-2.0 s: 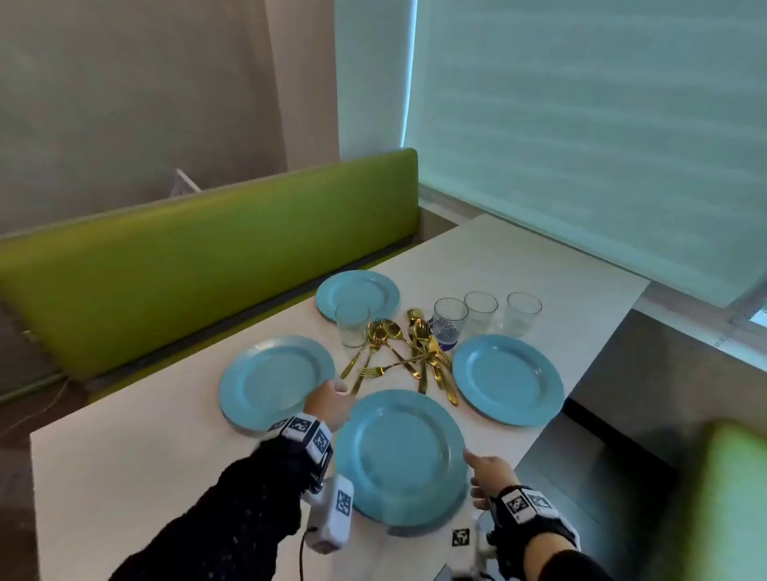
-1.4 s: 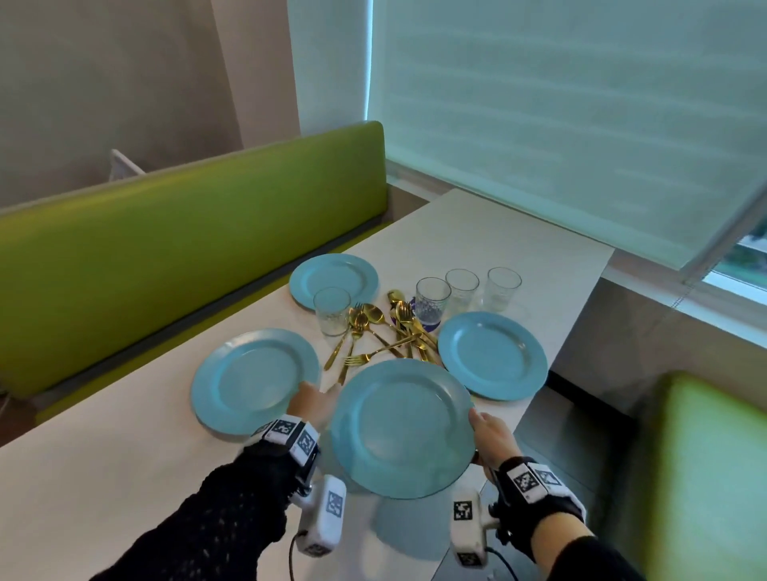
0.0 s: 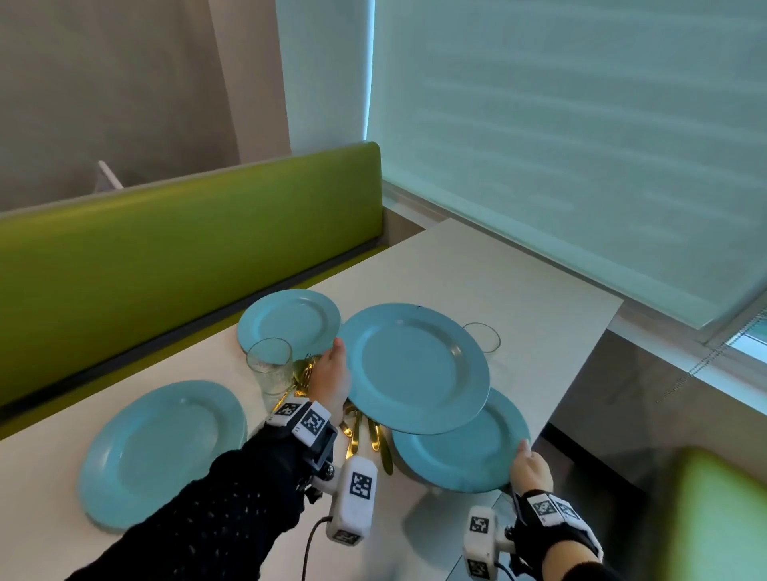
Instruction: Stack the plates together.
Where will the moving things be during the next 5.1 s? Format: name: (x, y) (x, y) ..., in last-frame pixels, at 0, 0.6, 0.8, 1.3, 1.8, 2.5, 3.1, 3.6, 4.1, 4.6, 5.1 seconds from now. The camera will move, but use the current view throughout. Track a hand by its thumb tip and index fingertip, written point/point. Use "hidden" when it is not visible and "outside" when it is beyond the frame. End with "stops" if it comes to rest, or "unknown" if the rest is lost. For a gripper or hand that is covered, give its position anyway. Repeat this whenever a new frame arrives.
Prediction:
light blue plate: (413, 367) (413, 412) (382, 414) (318, 429) (297, 397) (196, 368) (185, 337) (183, 291) (201, 286) (210, 286) (218, 301)
light blue plate: (463, 441) (458, 433) (421, 437) hidden hidden hidden hidden hidden hidden hidden hidden
light blue plate: (162, 453) (162, 453) (162, 453) (162, 453) (180, 448) (155, 389) hidden hidden hidden hidden hidden
light blue plate: (289, 323) (289, 323) (289, 323) (289, 323) (289, 323) (289, 323) (289, 323) (289, 323) (307, 332) (319, 292) (322, 274)
left hand: (337, 334)/(350, 338) (330, 361)/(345, 367) (304, 370)/(310, 372) (154, 411)/(167, 425) (92, 488)/(100, 491) (43, 388)/(80, 385) (81, 323)/(119, 340) (124, 286)/(125, 292) (142, 280)/(142, 286) (152, 280)/(151, 287) (152, 295)/(159, 301)
right hand: (522, 443)/(509, 464) (537, 425)/(520, 431) (508, 428)/(492, 428) (380, 412)/(384, 401) (355, 371)/(358, 365) (273, 330)/(263, 342) (261, 298)/(263, 313) (315, 298)/(324, 310) (333, 335)/(337, 339) (335, 297)/(351, 292) (363, 253)/(351, 263)

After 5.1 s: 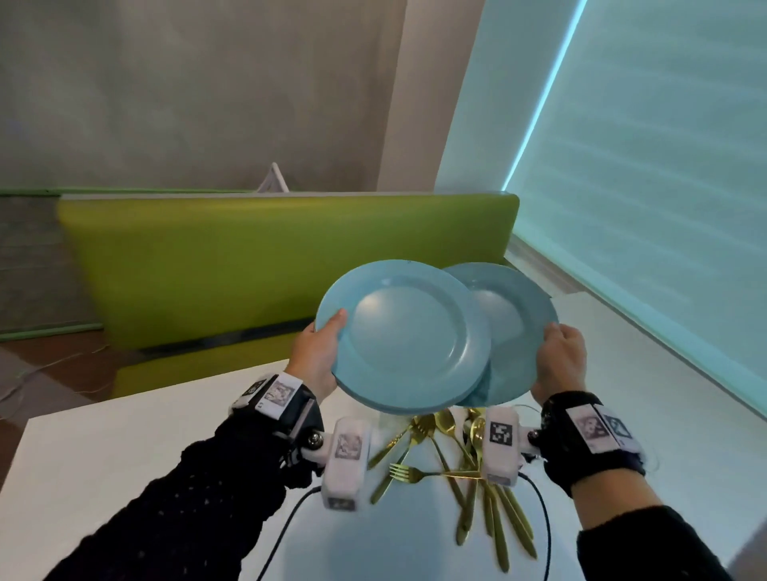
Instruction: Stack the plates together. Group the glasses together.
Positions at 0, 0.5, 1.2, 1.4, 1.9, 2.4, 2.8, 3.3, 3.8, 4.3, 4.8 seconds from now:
light blue plate: (404, 334) (371, 439) (260, 533) (244, 548) (230, 558) (169, 501) (150, 470) (152, 455) stops
light blue plate: (497, 333) (408, 475) hidden hidden hidden hidden hidden hidden hidden hidden hidden
clear drinking glass: (400, 399) (400, 399) (400, 399) (400, 399) (400, 399) (400, 399) (400, 399) (400, 399) (400, 399) (400, 396) (403, 382)
left hand: (348, 311)/(346, 316) (306, 411)/(299, 405) (144, 517)/(159, 515) (138, 534)/(154, 532) (96, 528)/(107, 550) outside/(41, 501) outside/(62, 455) outside/(27, 469) (351, 416)/(333, 407) (417, 424)/(378, 387) (421, 404)/(390, 372)
right hand: (549, 325)/(532, 331) (486, 456)/(472, 442) (307, 541)/(306, 543) (285, 553)/(288, 547) (286, 556)/(278, 566) (232, 453)/(213, 486) (222, 413)/(194, 445) (230, 415)/(233, 426) (451, 462)/(448, 451) (541, 473)/(556, 470) (495, 433)/(542, 440)

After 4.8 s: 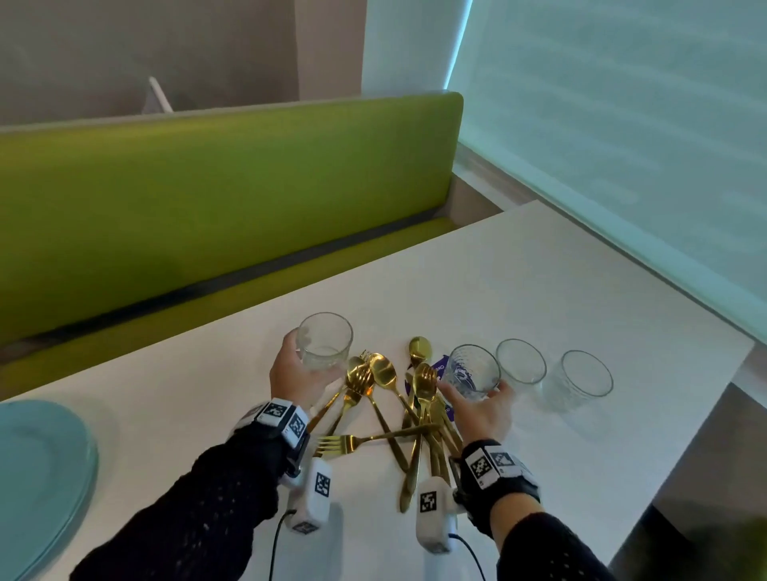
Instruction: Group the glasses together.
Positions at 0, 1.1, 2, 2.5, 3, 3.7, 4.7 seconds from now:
clear drinking glass: (324, 343) (63, 550) outside outside outside outside outside
clear drinking glass: (470, 374) (256, 492) outside outside outside outside outside
left hand: (348, 364)/(309, 331) outside/(48, 533) outside outside outside outside (532, 392)/(477, 346)
right hand: (438, 382)/(491, 379) (211, 545)/(282, 467) outside outside outside outside/(189, 537) (572, 409)/(620, 390)

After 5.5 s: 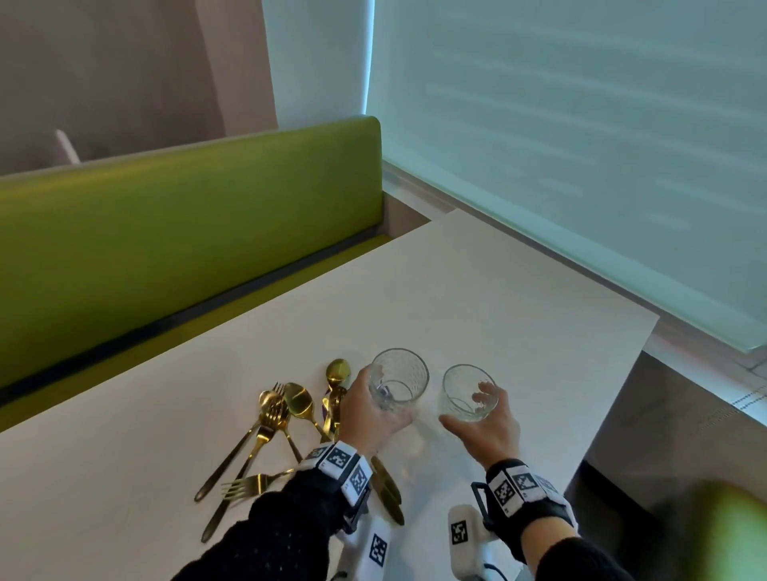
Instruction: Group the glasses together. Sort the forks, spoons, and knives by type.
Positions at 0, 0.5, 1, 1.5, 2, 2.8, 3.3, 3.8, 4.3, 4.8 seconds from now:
clear drinking glass: (397, 380) outside outside outside outside outside outside outside hidden hidden
clear drinking glass: (469, 393) outside outside outside outside outside outside outside outside hidden
gold fork: (266, 480) (266, 480) (266, 480) (266, 480) (266, 480) (266, 480) (266, 480) (266, 480) (270, 482) (277, 467)
left hand: (416, 410)/(380, 366) outside outside outside outside outside outside (114, 522)/(117, 496) (222, 465)/(222, 460) (214, 448)/(217, 440)
right hand: (442, 418)/(477, 387) outside/(298, 553) outside outside outside outside outside (245, 538)/(259, 494) (299, 461)/(295, 455) (296, 459)/(295, 452)

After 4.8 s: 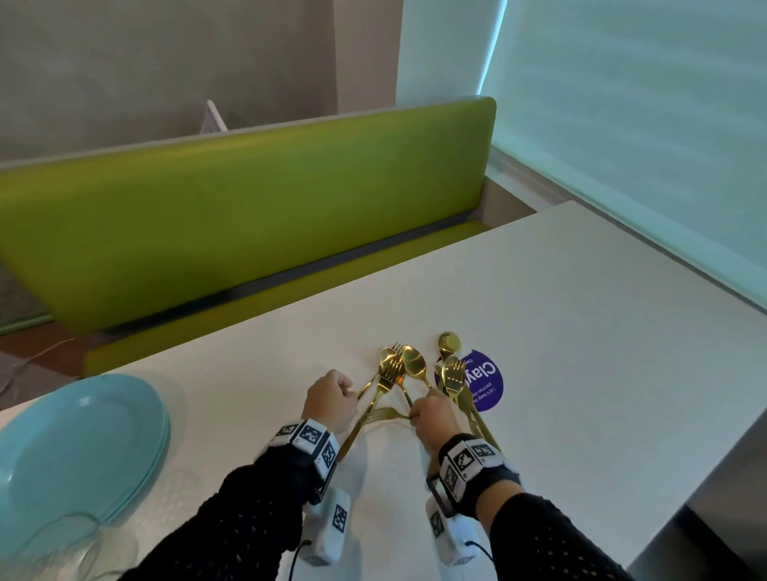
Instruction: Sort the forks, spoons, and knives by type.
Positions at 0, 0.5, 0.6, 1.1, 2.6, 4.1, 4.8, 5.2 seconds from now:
gold fork: (400, 416) (450, 375) (456, 378) (422, 403) (367, 389) hidden hidden hidden
gold fork: (367, 411) (383, 398) (383, 403) (386, 402) (368, 391) (357, 403) (304, 374) (303, 380)
gold fork: (457, 395) (457, 395) (457, 395) (457, 395) (454, 405) (357, 404) hidden hidden
gold fork: (369, 385) (369, 385) (369, 385) hidden hidden hidden (365, 388) (353, 381)
left hand: (348, 388)/(347, 382) (370, 409)/(367, 399) (370, 414)/(370, 407) (390, 398)/(398, 399) (363, 386)/(376, 392) (354, 399)/(367, 406) (301, 375)/(312, 383) (301, 381)/(314, 382)
right hand: (414, 413)/(410, 407) (455, 376)/(452, 374) (459, 379)/(456, 379) (420, 394)/(417, 401) (443, 416)/(453, 423) (358, 411)/(359, 415) (360, 387)/(361, 393) (344, 381)/(347, 391)

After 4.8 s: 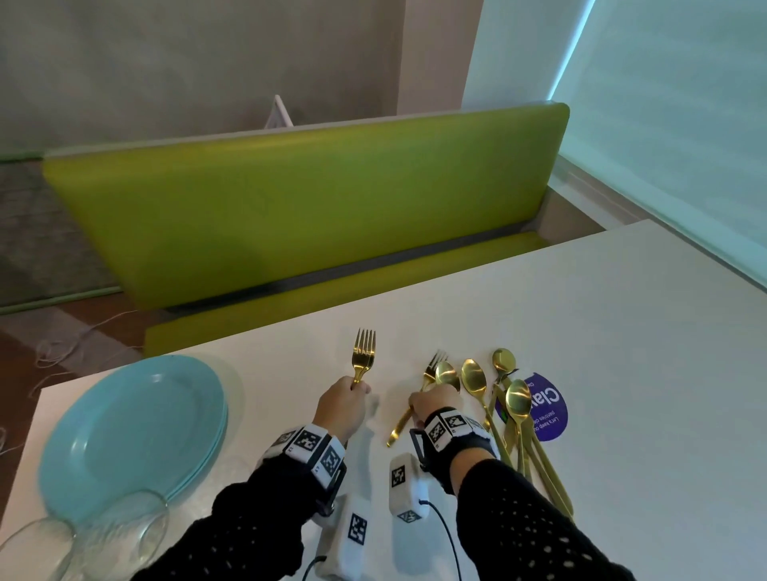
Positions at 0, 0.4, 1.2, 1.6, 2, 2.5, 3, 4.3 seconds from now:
gold fork: (358, 377) (357, 384) (420, 427) (436, 432) (446, 438) (435, 427) (418, 420) (400, 417)
gold fork: (416, 399) (407, 391) (424, 417) (446, 431) (456, 435) (438, 427) hidden hidden
gold spoon: (519, 429) (519, 429) (519, 429) (519, 429) (519, 429) (513, 447) (507, 433) (406, 406)
left hand: (359, 380)/(368, 389) (358, 385)/(370, 388) (427, 415)/(436, 428) (446, 425)/(453, 441) (449, 426)/(462, 447) (434, 423)/(449, 429) (417, 418)/(432, 422) (407, 401)/(418, 414)
right hand: (414, 398)/(415, 405) (402, 391)/(405, 402) (427, 435)/(423, 437) (448, 444)/(444, 450) (458, 450)/(457, 456) (520, 449)/(525, 451) (502, 432)/(503, 442) (501, 400)/(507, 415)

